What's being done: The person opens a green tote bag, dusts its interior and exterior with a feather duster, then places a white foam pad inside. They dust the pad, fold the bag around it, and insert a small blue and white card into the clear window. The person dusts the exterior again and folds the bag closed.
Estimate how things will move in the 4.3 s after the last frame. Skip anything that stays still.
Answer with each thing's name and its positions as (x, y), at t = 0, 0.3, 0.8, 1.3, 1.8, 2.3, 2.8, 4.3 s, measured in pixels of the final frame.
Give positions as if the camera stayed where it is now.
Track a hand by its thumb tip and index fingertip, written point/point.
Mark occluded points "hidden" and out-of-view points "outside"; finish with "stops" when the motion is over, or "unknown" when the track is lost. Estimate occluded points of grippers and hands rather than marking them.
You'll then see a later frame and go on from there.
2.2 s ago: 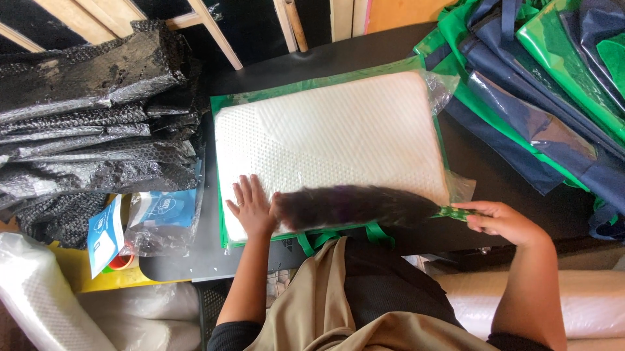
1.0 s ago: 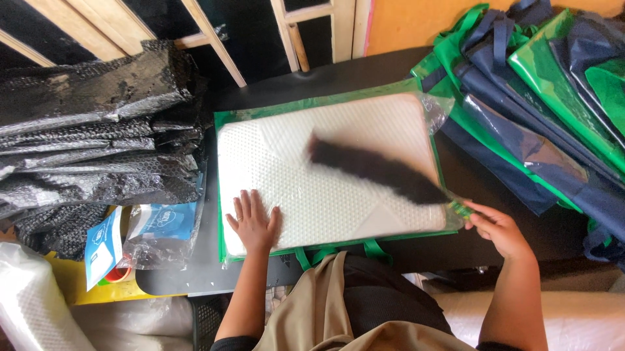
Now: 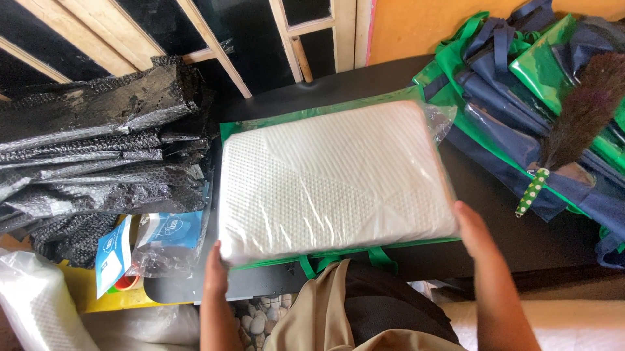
dark feather duster with green dotted handle: (573, 132) (573, 132) (573, 132) (567, 126) (478, 99) (312, 132) (306, 176) (335, 207)
white foam pad in clear plastic wrap: (337, 182) (340, 196) (325, 154) (336, 178) stops
left hand: (218, 242)/(233, 237) (139, 264)/(172, 217) (235, 213)/(229, 213) (236, 231)/(236, 226) (234, 219)/(219, 209) (260, 213)/(242, 200) stops
right hand: (457, 204)/(445, 211) (559, 192)/(514, 151) (430, 179)/(434, 178) (517, 191)/(553, 192) (472, 178)/(487, 173) (376, 167)/(373, 160) (374, 189)/(369, 178) (417, 213)/(408, 205)

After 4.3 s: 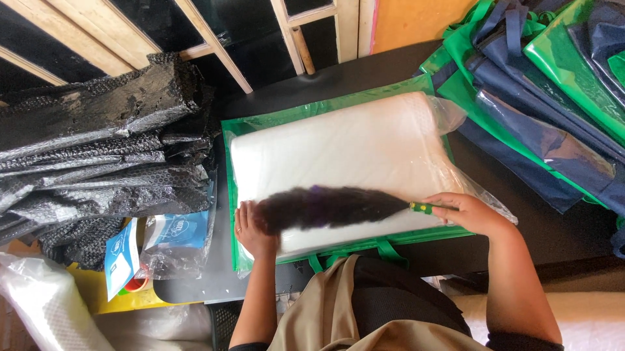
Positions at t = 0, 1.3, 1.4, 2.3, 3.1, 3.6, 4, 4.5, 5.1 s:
dark feather duster with green dotted handle: (347, 207) (465, 127) (478, 113) (412, 175) (547, 176) stops
white foam pad in clear plastic wrap: (347, 174) (347, 174) (347, 174) (347, 174) (343, 177) (384, 194) (402, 193) (397, 198) (403, 263)
green tote bag with clear window: (342, 175) (342, 175) (342, 175) (342, 175) (342, 175) (342, 175) (342, 175) (342, 175) (267, 177)
left hand: (268, 218)/(250, 201) (264, 214)/(249, 202) (264, 214)/(249, 202) (265, 214)/(249, 202) (244, 221)/(242, 225) (277, 249)/(267, 251) (300, 257)/(296, 252) (269, 281)/(278, 259) (317, 264)/(334, 246)
right hand: (431, 209)/(421, 201) (503, 196)/(506, 174) (511, 195)/(516, 171) (492, 216)/(484, 194) (443, 196)/(451, 197) (510, 220)/(517, 222) (390, 186)/(401, 166) (270, 181)/(287, 167) (340, 264)/(353, 263)

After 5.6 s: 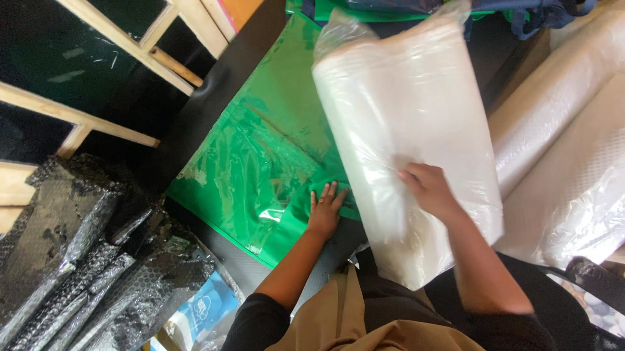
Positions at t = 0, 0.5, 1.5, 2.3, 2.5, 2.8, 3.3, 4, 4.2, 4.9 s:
white foam pad in clear plastic wrap: (410, 151) (418, 153) (425, 164) (422, 191) (419, 195) (417, 198) (400, 160) (377, 144) (368, 136) (352, 131)
green tote bag with clear window: (273, 146) (286, 131) (252, 144) (255, 152) (263, 148) (256, 153) (244, 159) (237, 147) (224, 156) (217, 145)
left hand: (335, 214)/(347, 190) (326, 175)/(336, 154) (237, 161)/(261, 159) (318, 184)/(313, 175) (300, 164)/(302, 165) (271, 147)/(273, 146) (299, 170)/(299, 162) (304, 233)/(299, 229) (301, 235)/(295, 237) (284, 222)/(278, 226)
right hand: (400, 173)/(409, 184) (444, 191)/(447, 199) (383, 184)/(389, 185) (420, 207)/(421, 213) (394, 220)/(402, 225) (375, 228)/(388, 236) (331, 136)/(341, 142) (335, 246)/(309, 234) (317, 224)/(294, 209) (274, 211)/(267, 190)

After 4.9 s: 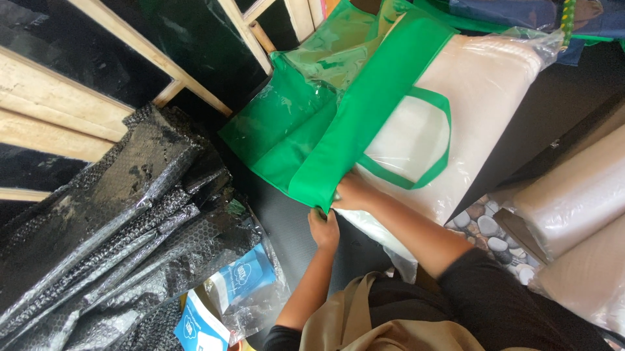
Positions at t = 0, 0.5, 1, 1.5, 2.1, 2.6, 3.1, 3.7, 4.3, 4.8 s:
white foam pad in clear plastic wrap: (425, 137) (416, 127) (400, 128) (393, 169) (395, 169) (398, 178) (382, 151) (378, 142) (359, 126) (351, 123)
green tote bag with clear window: (327, 112) (333, 111) (340, 102) (333, 120) (356, 133) (375, 151) (365, 134) (358, 130) (353, 125) (348, 125)
left hand: (330, 213)/(324, 216) (316, 212)/(308, 213) (291, 208)/(284, 209) (287, 235)/(280, 232) (314, 261)/(293, 261) (340, 293)/(335, 286) (299, 267)/(294, 264) (304, 262)/(286, 258) (326, 254)/(304, 255) (311, 241)/(295, 238)
right hand: (329, 199)/(326, 177) (461, 70)/(459, 61) (458, 46)/(446, 43) (448, 92)/(441, 88) (489, 126)/(477, 122) (523, 154)/(511, 156) (507, 149)/(503, 146) (477, 109)/(477, 99) (475, 113)/(489, 92) (459, 107)/(472, 103)

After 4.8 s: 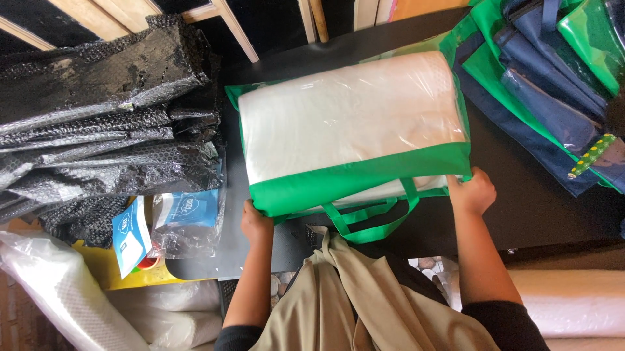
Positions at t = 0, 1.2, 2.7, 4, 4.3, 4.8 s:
blue and white card: hidden hidden hidden (195, 210) (184, 231) (251, 208)
left hand: (266, 213)/(254, 203) (310, 233)/(302, 216) (182, 229)/(181, 231) (201, 214)/(193, 225) (181, 254)/(170, 260) (254, 255)/(246, 262)
right hand: (454, 175)/(467, 179) (392, 216)/(395, 207) (379, 177)/(392, 147) (381, 181)/(395, 151) (380, 183)/(394, 151) (332, 231)/(324, 190)

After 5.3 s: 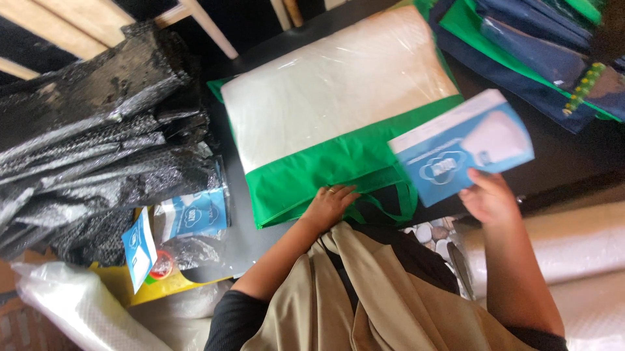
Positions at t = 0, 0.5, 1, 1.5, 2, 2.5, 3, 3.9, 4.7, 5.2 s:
dark feather duster with green dotted handle: (605, 49) (605, 49) (605, 49) (605, 49) (605, 49) (605, 49) (605, 49) (605, 49) (605, 49) outside
green tote bag with clear window: (340, 117) (345, 116) (353, 119) (348, 118) (348, 114) (353, 111) (349, 121) (346, 118) (338, 120) (339, 115)
blue and white card: (462, 146) (434, 195) (349, 120) (343, 110) (332, 90) stops
left hand: (345, 204)/(359, 195) (293, 174)/(301, 163) (354, 263)/(351, 256) (339, 268)/(335, 262) (249, 220)/(248, 212) (265, 218)/(266, 225) (263, 218)/(262, 225) (247, 219)/(248, 222) (236, 230)/(237, 234) (282, 167)/(250, 164)
right hand: (468, 173)/(476, 156) (438, 206)/(444, 204) (358, 156)/(368, 144) (347, 172)/(351, 155) (315, 193)/(319, 198) (263, 231)/(272, 223) (265, 227)/(275, 227) (372, 186)/(371, 184) (563, 94)/(601, 98) (510, 59)/(521, 50)

